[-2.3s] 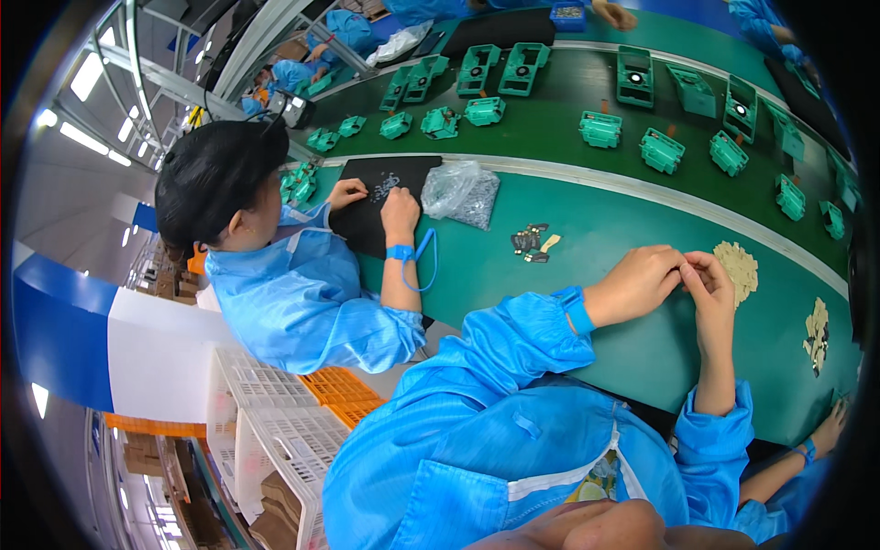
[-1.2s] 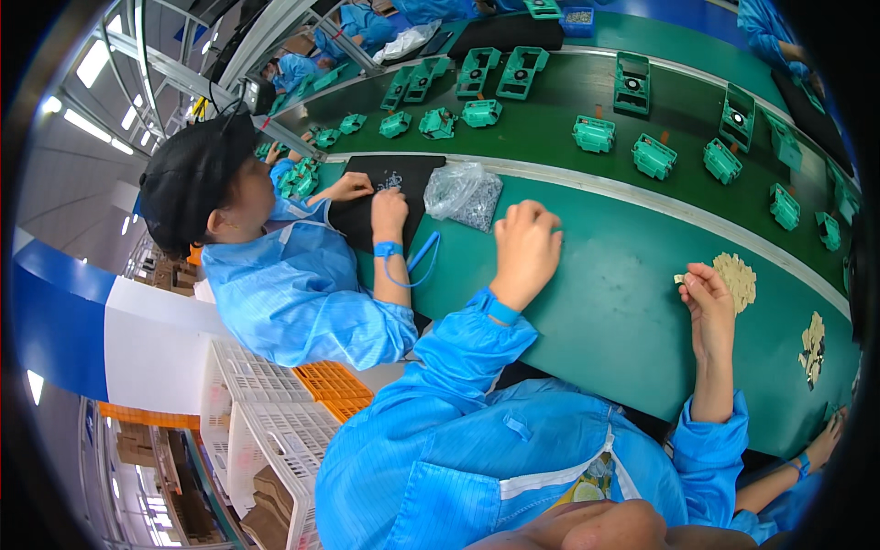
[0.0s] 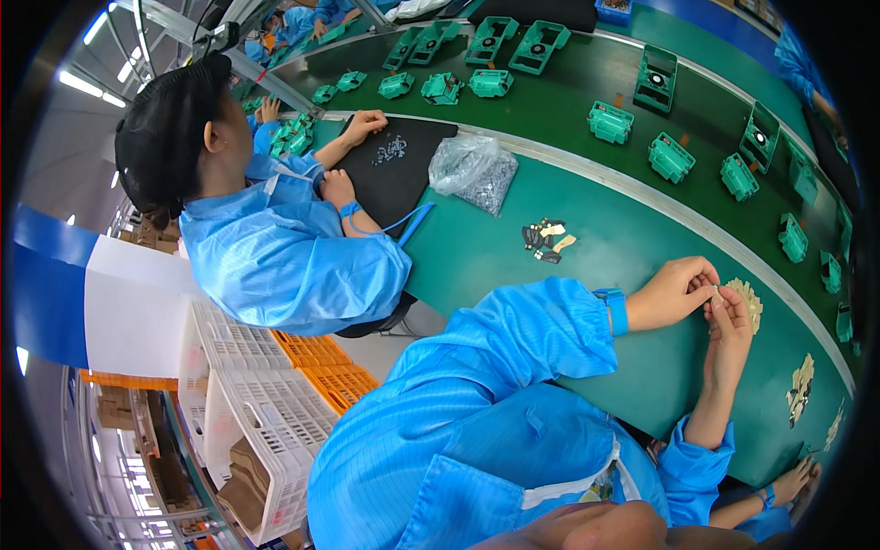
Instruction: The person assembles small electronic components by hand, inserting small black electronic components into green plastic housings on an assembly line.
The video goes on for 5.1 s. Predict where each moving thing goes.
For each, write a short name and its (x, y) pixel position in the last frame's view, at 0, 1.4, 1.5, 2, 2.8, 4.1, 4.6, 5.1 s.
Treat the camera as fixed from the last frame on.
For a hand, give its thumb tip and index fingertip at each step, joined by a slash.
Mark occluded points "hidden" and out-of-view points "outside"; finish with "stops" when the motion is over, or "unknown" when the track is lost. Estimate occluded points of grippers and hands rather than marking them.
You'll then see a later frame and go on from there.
small black adhesive-backed component: (716, 293) (717, 294) (717, 294) (719, 294) (723, 299) (728, 305) (732, 309) (737, 314)
left hand: (710, 290)/(711, 282) (709, 302)/(709, 297) (708, 304)/(707, 301) (709, 306)/(708, 301) (712, 308)/(710, 304) (719, 313)/(718, 308) (724, 318)/(721, 314) (726, 322)/(724, 318)
right hand: (718, 300)/(718, 287) (717, 304)/(714, 297) (716, 305)/(714, 299) (717, 306)/(714, 301) (722, 309)/(720, 304) (727, 315)/(725, 311) (730, 320)/(728, 317) unknown

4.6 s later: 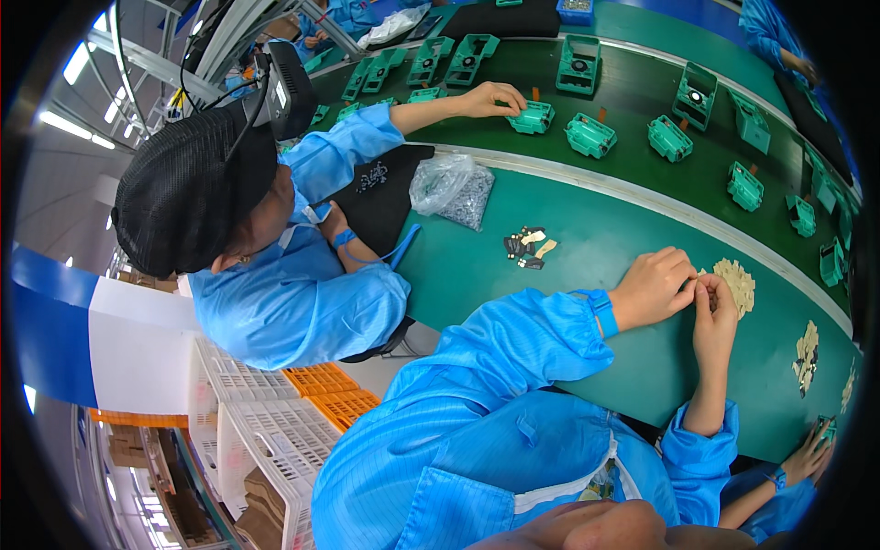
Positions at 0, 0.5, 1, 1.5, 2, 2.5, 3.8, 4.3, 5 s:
small black adhesive-backed component: (698, 274) (703, 277) (706, 280) (708, 281) (712, 284) (713, 285) (711, 285) (724, 282) (740, 278)
left hand: (689, 283)/(686, 280) (692, 287)/(690, 283) (696, 290)/(694, 286) (698, 291)/(695, 288) (702, 294)/(699, 290) (705, 296)/(702, 293) (702, 282)/(700, 278) (725, 282)/(719, 279) (731, 288)/(731, 282)

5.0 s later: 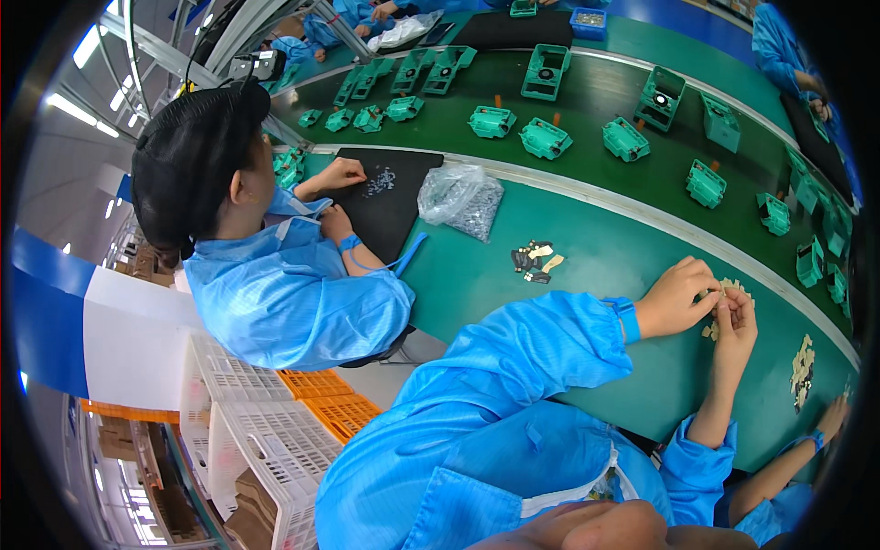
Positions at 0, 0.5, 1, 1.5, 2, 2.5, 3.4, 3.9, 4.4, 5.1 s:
green plastic housing with orange ribbon cable: (810, 263) (810, 263) (810, 263) (810, 263) (810, 263) (810, 263) (810, 263) (810, 263) (810, 263) (791, 239)
small black adhesive-backed component: (722, 289) (720, 298) (711, 294) hidden hidden hidden hidden hidden (716, 303) (817, 232)
left hand: (712, 298)/(712, 292) (710, 302)/(707, 299) (704, 295)/(705, 289) (705, 304)/(705, 299) (704, 305)/(703, 302) (709, 299)/(708, 296) (710, 300)/(710, 296) (709, 295)/(713, 278) (708, 302)/(722, 285) (643, 372)/(650, 364)
right hand: (725, 300)/(723, 290) (725, 303)/(725, 299) (714, 301)/(718, 297) (715, 307)/(717, 303) (714, 309)/(716, 304) (739, 307)/(738, 309) (742, 305)/(742, 301) (742, 296)/(726, 310) (727, 305)/(719, 321) (782, 240)/(815, 240)

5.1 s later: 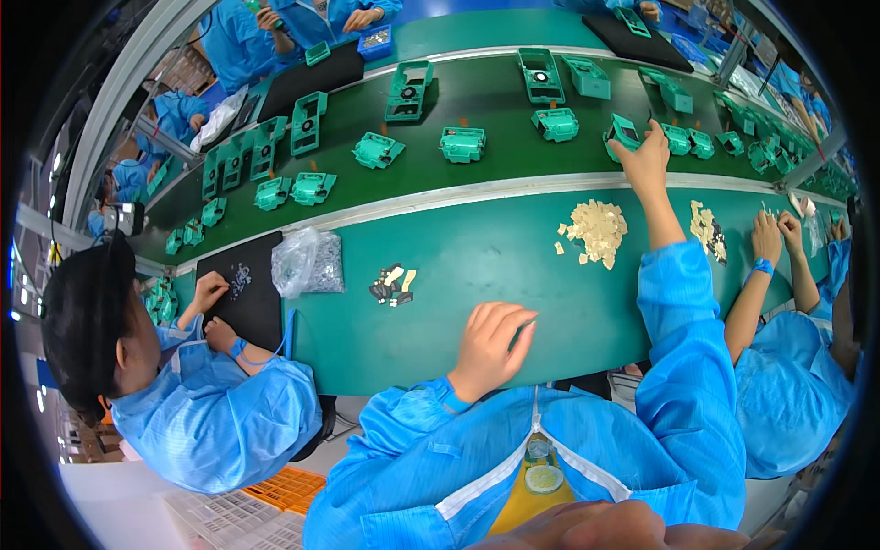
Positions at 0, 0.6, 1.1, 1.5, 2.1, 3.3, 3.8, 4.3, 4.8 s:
green plastic housing with orange ribbon cable: (622, 137) (524, 271) (530, 301) (532, 301) (521, 315) stops
small black adhesive-backed component: (650, 115) (632, 185) (600, 269) (587, 265) (556, 325) (556, 339) stops
left hand: (532, 326)/(533, 315) (512, 319)/(498, 295) (504, 319)/(493, 295) (515, 336)/(504, 308) (522, 346)/(512, 301) (530, 348)/(534, 310) stops
right hand: (617, 142)/(653, 124) (552, 284)/(543, 235) (567, 321)/(599, 271) (560, 324)/(587, 269) (560, 329)/(562, 320) (553, 346)/(562, 342) stops

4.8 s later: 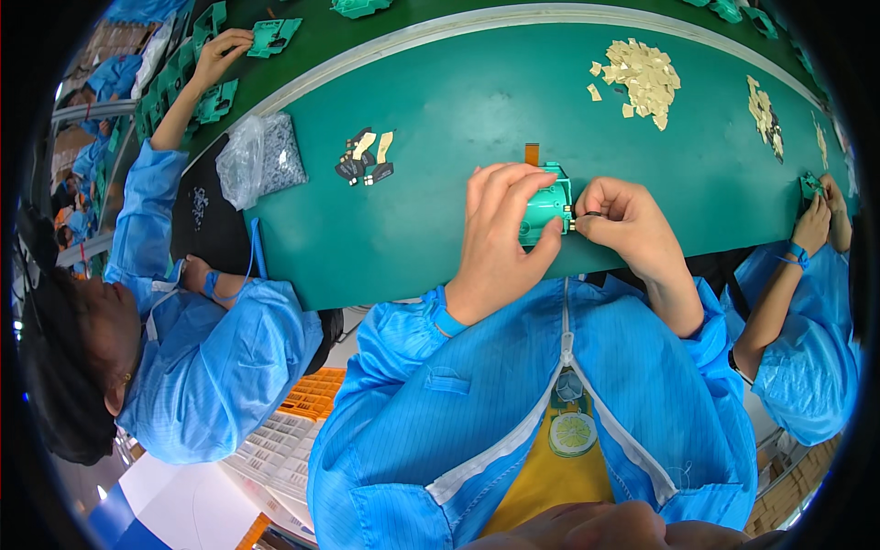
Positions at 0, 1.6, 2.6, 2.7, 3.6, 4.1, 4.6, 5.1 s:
green plastic housing with orange ribbon cable: (545, 206) (549, 204) (551, 221) (551, 222) (543, 222) (543, 220) (539, 222) (555, 230)
small black adhesive-backed component: (583, 217) (569, 223) (549, 232) (550, 233) (535, 235) (534, 235) (531, 238) (543, 237)
left hand: (547, 222)/(551, 178) (548, 224)/(550, 179) (539, 251)/(540, 185) (537, 251)/(538, 185) (525, 250)/(522, 188) (514, 247)/(521, 187) (513, 250)/(516, 191) (537, 259)/(524, 183)
right hand: (579, 226)/(588, 221) (577, 224)/(595, 226) (562, 241)/(567, 246) (561, 242)/(565, 246) (551, 242)/(559, 249) (551, 240)/(560, 249) (549, 240)/(566, 234) (556, 222)/(574, 207)

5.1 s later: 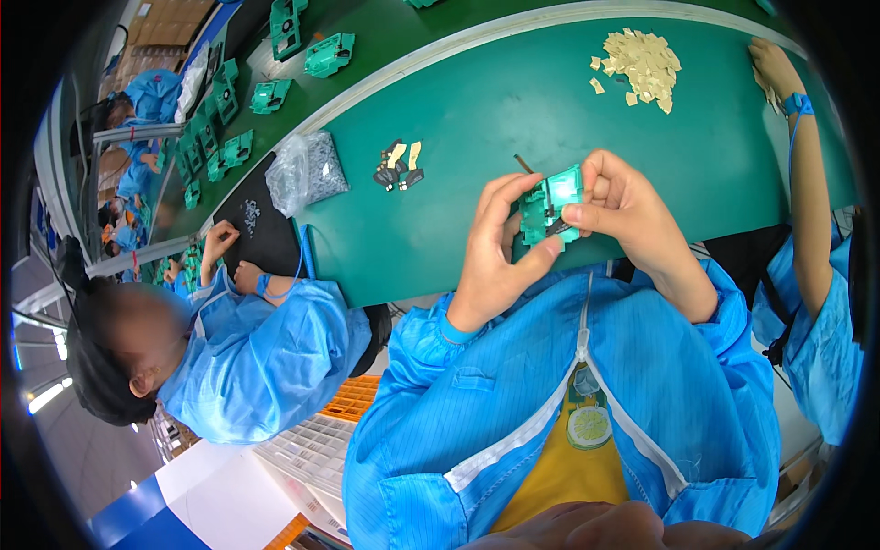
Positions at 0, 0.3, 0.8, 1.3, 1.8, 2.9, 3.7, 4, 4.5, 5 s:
green plastic housing with orange ribbon cable: (551, 206) (558, 205) (537, 185) outside outside stops
small black adhesive-backed component: (558, 224) (576, 210) hidden hidden hidden hidden hidden hidden hidden hidden
small black adhesive-backed component: hidden hidden hidden hidden hidden (402, 146) (403, 149) (403, 156) (485, 107) (586, 63)
left hand: (556, 246)/(537, 176) (574, 239)/(544, 168) (577, 217)/(549, 159) (540, 227)/(518, 192) (420, 190)/(408, 189) (406, 155)/(399, 156) (405, 165)/(401, 153) (396, 162)/(395, 155) (576, 62)/(571, 58) (578, 65)/(575, 57)
right hand: (568, 208)/(584, 193) (590, 190)/(597, 181) (576, 199)/(586, 165) outside (547, 51)/(544, 23) (572, 83)/(568, 78) (568, 87)/(567, 83) (571, 87)/(567, 83) (579, 69)/(572, 60) (590, 74)/(585, 64)

